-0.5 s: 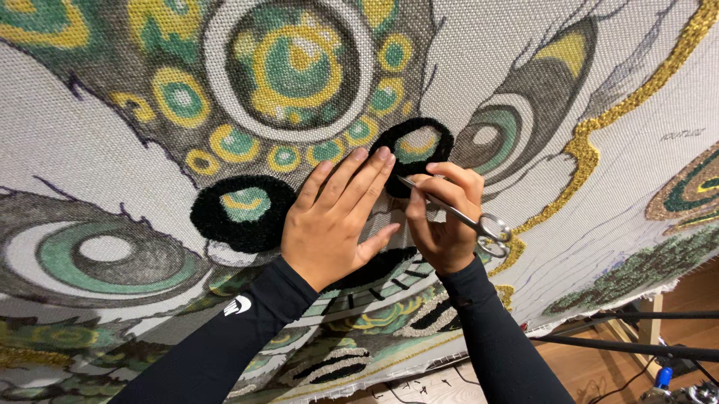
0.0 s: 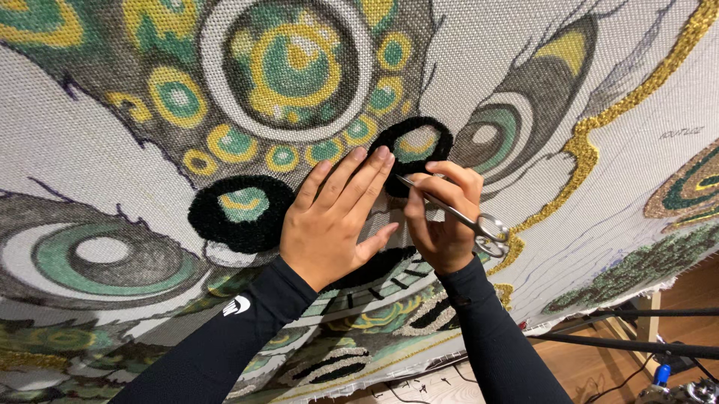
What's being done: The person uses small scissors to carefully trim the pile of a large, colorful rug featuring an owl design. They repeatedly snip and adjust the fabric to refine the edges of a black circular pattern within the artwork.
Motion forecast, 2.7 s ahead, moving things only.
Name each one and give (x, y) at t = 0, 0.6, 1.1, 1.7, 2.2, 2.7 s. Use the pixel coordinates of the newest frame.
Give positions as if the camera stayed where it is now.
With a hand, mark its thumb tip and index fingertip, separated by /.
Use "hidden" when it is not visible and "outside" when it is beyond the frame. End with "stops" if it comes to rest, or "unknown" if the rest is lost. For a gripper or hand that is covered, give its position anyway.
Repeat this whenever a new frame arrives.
small silver scissors: (460, 215) (460, 214) (468, 218) (465, 216) (525, 207) (548, 214)
left hand: (394, 224)/(387, 158) (394, 223)/(387, 159) (396, 224)/(387, 159) (396, 225)/(388, 157) (397, 226)/(394, 162) (413, 252)/(407, 199)
right hand: (415, 188)/(420, 181) (416, 191)/(419, 183) (424, 194)/(428, 185) (420, 193)/(424, 184) (480, 189)/(484, 181) (535, 199)/(525, 190)

